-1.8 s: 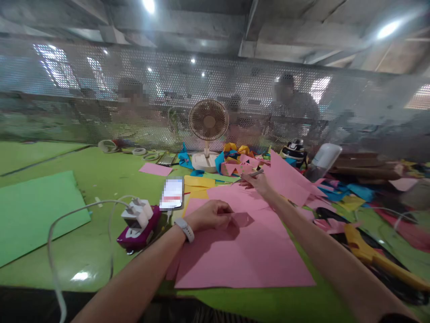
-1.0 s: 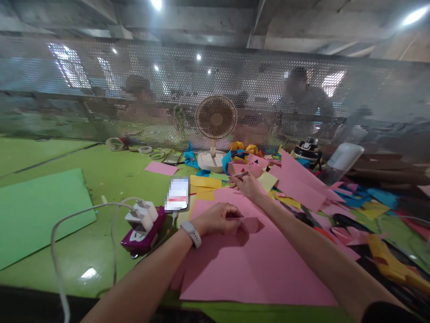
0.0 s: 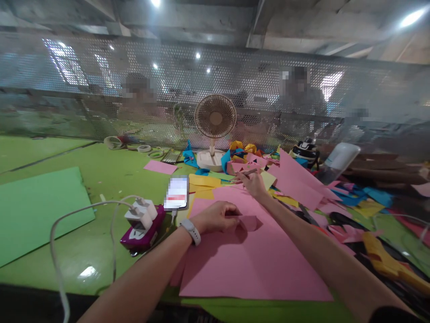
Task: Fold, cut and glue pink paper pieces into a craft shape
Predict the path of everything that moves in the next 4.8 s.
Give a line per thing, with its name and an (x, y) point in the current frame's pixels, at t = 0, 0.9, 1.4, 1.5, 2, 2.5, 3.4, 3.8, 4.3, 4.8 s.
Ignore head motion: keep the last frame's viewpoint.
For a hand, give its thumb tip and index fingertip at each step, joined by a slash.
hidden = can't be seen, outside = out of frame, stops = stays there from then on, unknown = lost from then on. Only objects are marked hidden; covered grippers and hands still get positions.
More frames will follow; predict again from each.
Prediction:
metal tweezers: (247, 173) (249, 182) (263, 181) (264, 184) (267, 189) (269, 190) (277, 193) (279, 205) stops
small folded pink paper shape: (248, 223) (248, 222) (249, 221) (249, 221) (249, 221) (249, 221) (251, 221) (254, 224) (256, 226) (256, 227)
left hand: (239, 224)/(242, 223) (239, 224)/(243, 225) (236, 200)/(235, 204) (236, 196)/(236, 202) (241, 201)/(239, 207) (239, 206)/(239, 211) (246, 219)/(246, 205) (250, 224)/(253, 214) (252, 227)/(257, 216) (252, 227)/(258, 215)
right hand: (237, 173)/(234, 177) (241, 183)/(240, 187) (256, 176)/(252, 183) (259, 178)/(254, 186) (260, 184)/(256, 190) (264, 184)/(260, 191) (272, 188)/(271, 191) (272, 201)/(271, 203) stops

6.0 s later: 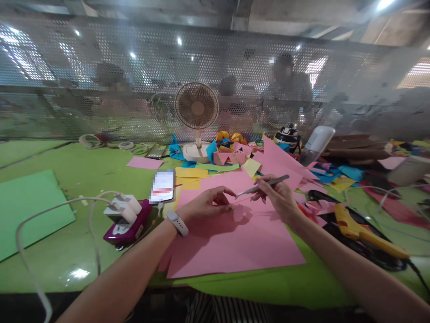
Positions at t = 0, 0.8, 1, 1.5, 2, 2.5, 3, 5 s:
metal tweezers: (263, 185) (249, 180) stops
small folded pink paper shape: (239, 212) (237, 208) (234, 208) (231, 205) stops
left hand: (235, 209)/(236, 199) (233, 208)/(233, 183) (234, 210)/(236, 187) (231, 198)/(232, 179) (209, 178)/(211, 174) (213, 183)/(212, 176) (217, 184)/(218, 180) (218, 212)/(231, 195)
right hand: (258, 181)/(255, 182) (244, 204)/(238, 193) (241, 206)/(236, 195) (244, 204)/(239, 192) (245, 193)/(240, 187) (258, 182)/(247, 178) (249, 187)/(245, 181) (377, 244)/(362, 229)

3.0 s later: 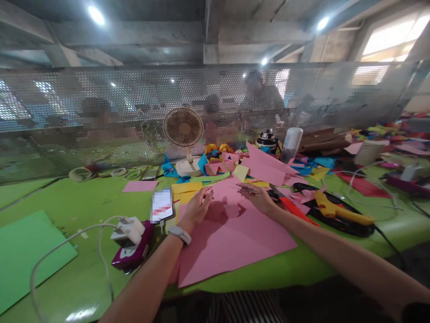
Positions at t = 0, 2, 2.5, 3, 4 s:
small folded pink paper shape: (232, 210) (232, 210) (228, 209) (226, 206) (224, 203)
yellow hot glue gun: (333, 209) (338, 209) (332, 191) (325, 171) (249, 201)
left hand: (213, 193)/(213, 190) (217, 219)/(226, 201) (219, 216)/(224, 207) (216, 211)/(220, 207) (213, 206)/(220, 207)
right hand: (241, 191)/(237, 186) (355, 220)/(342, 209) unknown

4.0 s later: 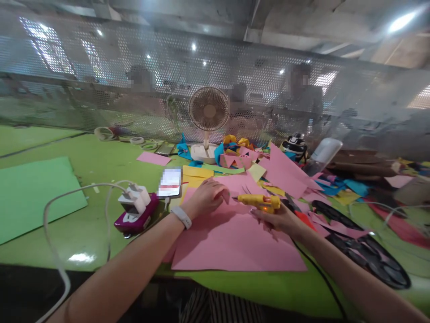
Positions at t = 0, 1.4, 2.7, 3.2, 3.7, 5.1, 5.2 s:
metal tweezers: (247, 191) (247, 191) (247, 191) (247, 191) (247, 191) (243, 177) (245, 176)
yellow hot glue gun: (261, 203) (259, 204) (259, 205) (300, 217) (362, 241) stops
right hand: (253, 213)/(256, 216) (252, 213)/(249, 211) (252, 213)/(248, 208) (299, 225)/(302, 220) (371, 251)/(367, 239) (238, 172)/(242, 177) (239, 174)/(242, 178)

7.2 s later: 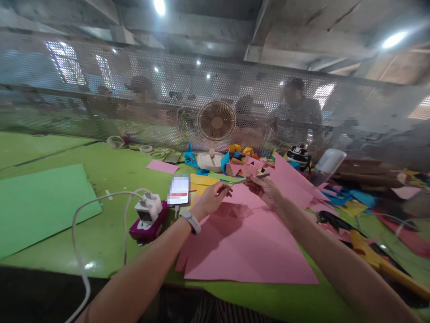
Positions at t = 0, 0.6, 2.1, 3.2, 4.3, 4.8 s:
metal tweezers: (250, 179) (256, 182) (266, 183) (267, 199) stops
small folded pink paper shape: (236, 211) (236, 211) (240, 209) (246, 215) stops
left hand: (231, 189)/(232, 192) (235, 191)/(235, 195) (240, 213)/(241, 192) (233, 213)/(246, 209) (237, 218)/(243, 214) (243, 217)/(242, 217)
right hand: (250, 176)/(248, 178) (256, 179)/(253, 181) (265, 180)/(261, 183) (264, 195)/(260, 198) (261, 198)/(258, 201) (261, 198)/(258, 202)

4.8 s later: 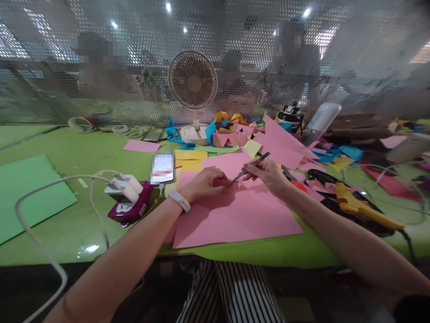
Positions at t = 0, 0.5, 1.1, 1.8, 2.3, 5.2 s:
metal tweezers: (251, 167) (254, 164) (243, 168) (240, 178) (262, 156) (249, 180)
small folded pink paper shape: (231, 186) (232, 186) (235, 185) (235, 191) (234, 160) (201, 163)
left hand: (228, 187)/(228, 187) (229, 188)/(228, 187) (233, 187)/(230, 189) (234, 193)/(230, 199) (219, 157)/(223, 167) (213, 165)/(215, 167)
right hand: (245, 166)/(243, 170) (249, 161)/(246, 165) (241, 179)/(235, 171) (237, 188)/(231, 185) (254, 158)/(253, 153) unknown

